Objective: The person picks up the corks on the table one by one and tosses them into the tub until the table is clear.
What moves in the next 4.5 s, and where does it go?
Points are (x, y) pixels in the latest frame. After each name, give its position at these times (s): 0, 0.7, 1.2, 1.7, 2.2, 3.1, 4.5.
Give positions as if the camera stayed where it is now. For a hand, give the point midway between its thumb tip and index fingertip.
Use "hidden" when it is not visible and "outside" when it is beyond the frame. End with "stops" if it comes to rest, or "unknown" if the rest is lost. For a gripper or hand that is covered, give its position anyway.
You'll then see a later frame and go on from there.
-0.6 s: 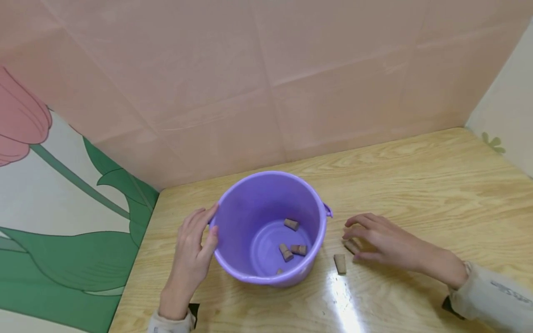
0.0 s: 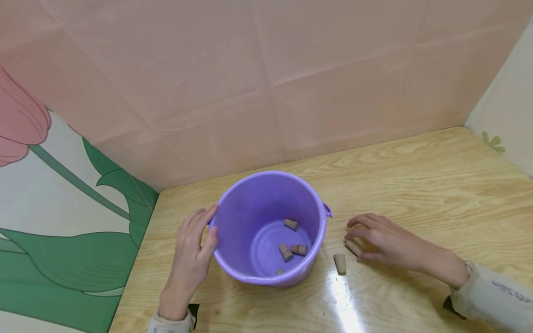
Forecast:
tan tapered cork: (353, 247) (351, 222) (346, 203) (336, 187) (325, 197) (311, 225) (299, 259)
right hand: (362, 249) (361, 223) (355, 203) (346, 188) (334, 198) (319, 218) (348, 226)

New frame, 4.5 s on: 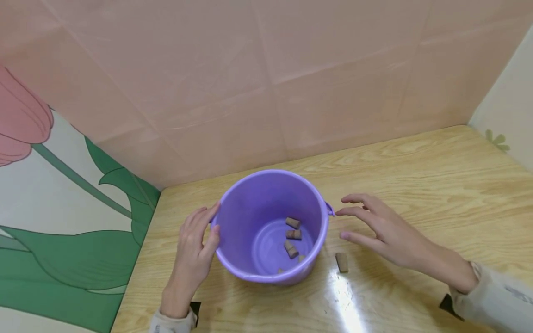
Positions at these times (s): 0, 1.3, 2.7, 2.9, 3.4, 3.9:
tan tapered cork: (341, 262) (342, 261) (338, 211) (336, 202) (334, 188) hidden
right hand: (350, 225) (349, 262) (350, 211) (350, 204) (348, 189) unknown

